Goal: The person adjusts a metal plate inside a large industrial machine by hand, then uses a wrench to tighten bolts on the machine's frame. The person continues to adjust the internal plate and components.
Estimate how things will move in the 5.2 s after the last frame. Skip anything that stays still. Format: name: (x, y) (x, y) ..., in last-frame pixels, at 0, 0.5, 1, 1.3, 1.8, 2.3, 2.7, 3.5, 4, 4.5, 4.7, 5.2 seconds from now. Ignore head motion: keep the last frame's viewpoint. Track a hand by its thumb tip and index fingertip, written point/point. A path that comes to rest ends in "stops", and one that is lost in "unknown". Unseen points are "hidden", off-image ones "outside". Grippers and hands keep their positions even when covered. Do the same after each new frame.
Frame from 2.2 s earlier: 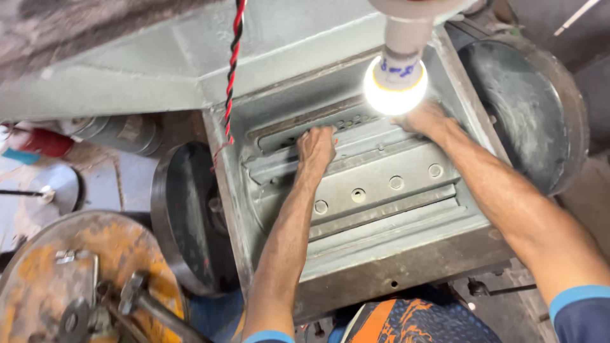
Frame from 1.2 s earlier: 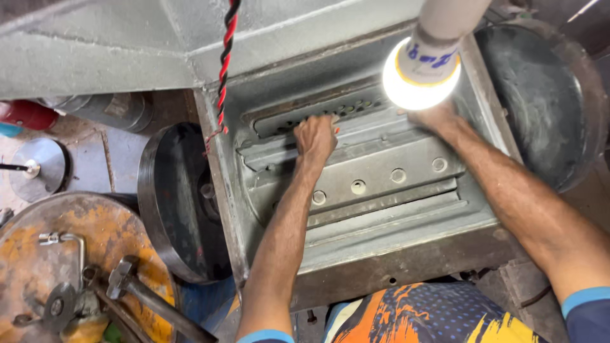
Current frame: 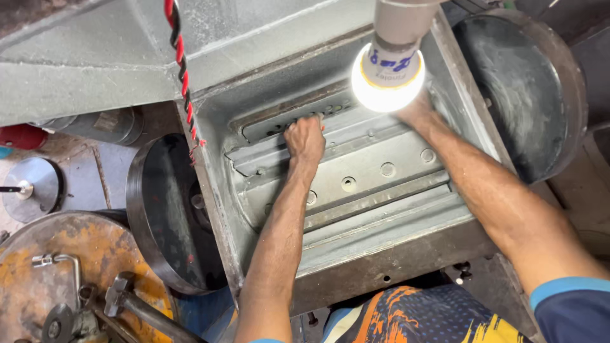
grey metal rotor with bolted blade plates: (338, 165) (337, 163) (337, 166) (339, 166) (344, 158) (349, 158) (348, 155) (341, 158) stops
right hand: (385, 99)/(388, 73) (394, 104)/(390, 88) (386, 105)/(389, 91) (379, 113)/(382, 97) (332, 122)/(328, 112) (335, 109)/(336, 102) (332, 116)/(332, 110) (328, 117)/(326, 109) (331, 126)/(331, 122) stops

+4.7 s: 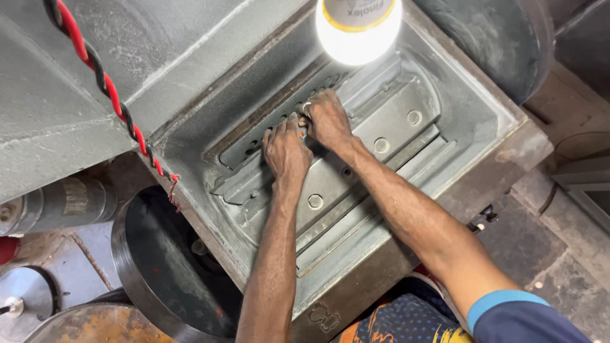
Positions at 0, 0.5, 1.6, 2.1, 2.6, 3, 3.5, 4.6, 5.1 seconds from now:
left hand: (297, 132)/(293, 115) (295, 137)/(291, 119) (308, 146)/(297, 130) (340, 185)/(329, 180) (317, 146)/(305, 119) (291, 135)/(290, 121) (290, 131)/(286, 119) (288, 132)/(279, 128) (297, 138)/(289, 121)
right hand: (307, 121)/(308, 117) (311, 122)/(304, 115) (316, 137)/(312, 127) (357, 179)/(351, 170) (334, 148)/(325, 110) (312, 116)/(306, 101) (308, 110)/(310, 107) (312, 106)/(303, 92) (307, 129)/(307, 112)

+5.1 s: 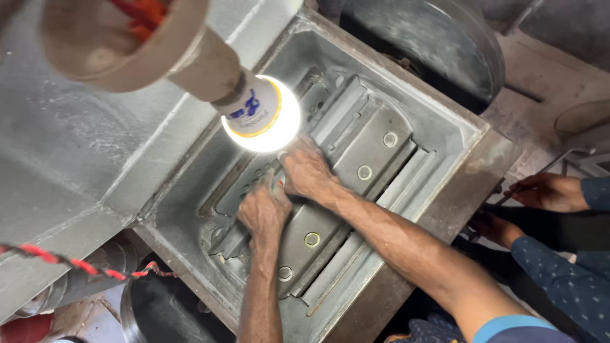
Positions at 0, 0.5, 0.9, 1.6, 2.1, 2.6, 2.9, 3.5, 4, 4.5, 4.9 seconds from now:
grey metal rotor with bolted blade plates: (316, 190) (313, 190) (316, 191) (309, 191) (311, 193) (310, 193) (314, 192) (316, 190) (315, 192) (320, 192) (330, 190)
left hand: (280, 186)/(270, 170) (306, 209)/(298, 197) (297, 201)/(303, 206) (269, 173)/(258, 167) (272, 174)/(262, 169) (272, 175)/(260, 170) (274, 175)/(266, 168) (278, 175)/(269, 168) (276, 176)/(266, 167) (283, 173)/(275, 165) (290, 170)/(285, 161)
right hand: (287, 177)/(284, 161) (319, 194)/(317, 189) (347, 207)/(345, 204) (324, 220)/(319, 208) (328, 219)/(322, 205) (326, 221)/(323, 208) (328, 221)/(325, 209) (333, 220)/(329, 210) (333, 220)/(328, 207) (333, 215)/(331, 208) (335, 206)/(328, 199)

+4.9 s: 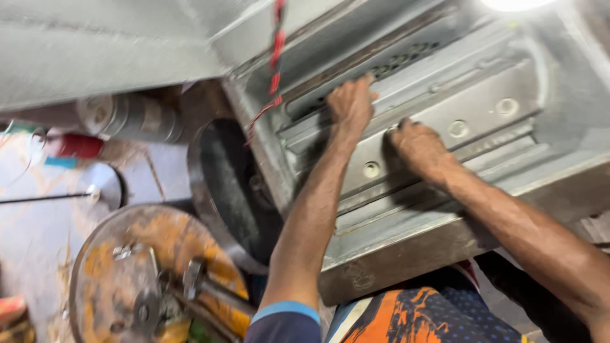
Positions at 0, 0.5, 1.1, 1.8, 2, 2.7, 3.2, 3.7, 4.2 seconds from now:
grey metal rotor with bolted blade plates: (406, 129) (414, 125) (413, 124) (414, 128) (414, 128) (415, 129) (413, 119) (409, 110) (400, 103)
left hand: (371, 94)/(370, 82) (373, 93)/(374, 82) (373, 93)/(374, 79) (370, 97)/(376, 82) (369, 99)/(374, 82) (372, 100)/(376, 86) (381, 112)/(378, 90) (384, 135)/(383, 110) (384, 151)/(394, 142)
right hand: (405, 146)/(399, 137) (410, 147)/(404, 136) (410, 147)/(406, 140) (408, 142)/(406, 136) (407, 147)/(408, 139) (408, 150)/(409, 136) (414, 144)/(415, 139) (412, 91)/(407, 68) (403, 108)/(378, 66)

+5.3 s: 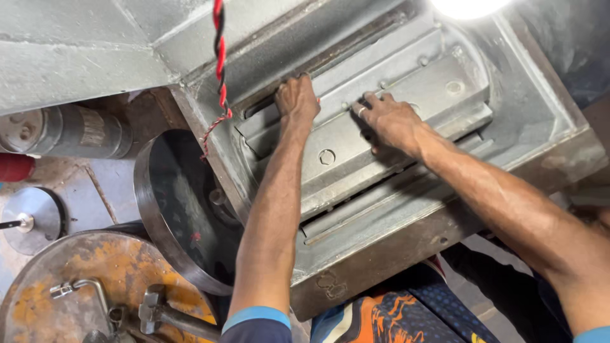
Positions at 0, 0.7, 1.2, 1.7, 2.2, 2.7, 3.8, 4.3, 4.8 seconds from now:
left hand: (313, 100)/(305, 88) (313, 101)/(309, 92) (320, 104)/(315, 95) (326, 105)/(322, 93) (327, 106)/(327, 95) (328, 105)/(327, 96) (318, 111)/(321, 95) stops
right hand: (379, 148)/(353, 104) (383, 134)/(357, 106) (379, 139)/(356, 119) (381, 142)/(357, 122) (379, 142)/(362, 126) (378, 145)/(361, 128) (377, 140)/(354, 122) (381, 144)/(354, 124) (381, 148)/(354, 125)

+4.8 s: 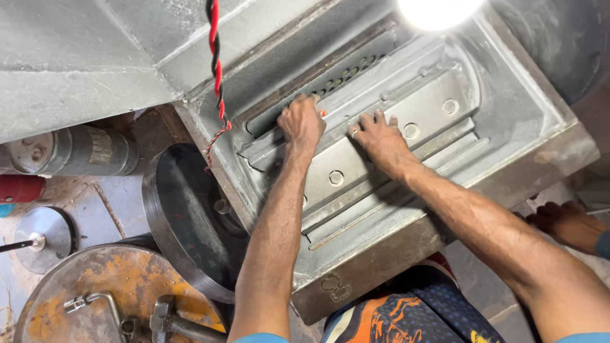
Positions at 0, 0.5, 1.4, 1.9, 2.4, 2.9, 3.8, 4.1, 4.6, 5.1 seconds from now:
grey metal rotor with bolted blade plates: (363, 135) (368, 137) (376, 137) (382, 135) (383, 133) (382, 131) (380, 134) (378, 134) (382, 134) (379, 129)
left hand: (318, 114)/(315, 99) (316, 112)/(321, 100) (321, 120)/(324, 104) (320, 123)/(319, 113) (316, 126)/(323, 106) (319, 124)/(323, 107) (315, 126)/(323, 105) (316, 126)/(321, 106) (320, 126)/(323, 113) (324, 140)/(324, 117)
right hand: (378, 149)/(351, 127) (380, 145)/(356, 130) (386, 147)/(362, 130) (390, 146)/(375, 128) (390, 155)/(376, 129) (392, 155)/(378, 129) (393, 156)/(376, 129) (387, 138)/(373, 124) (392, 153)/(377, 128) (376, 141)/(378, 139)

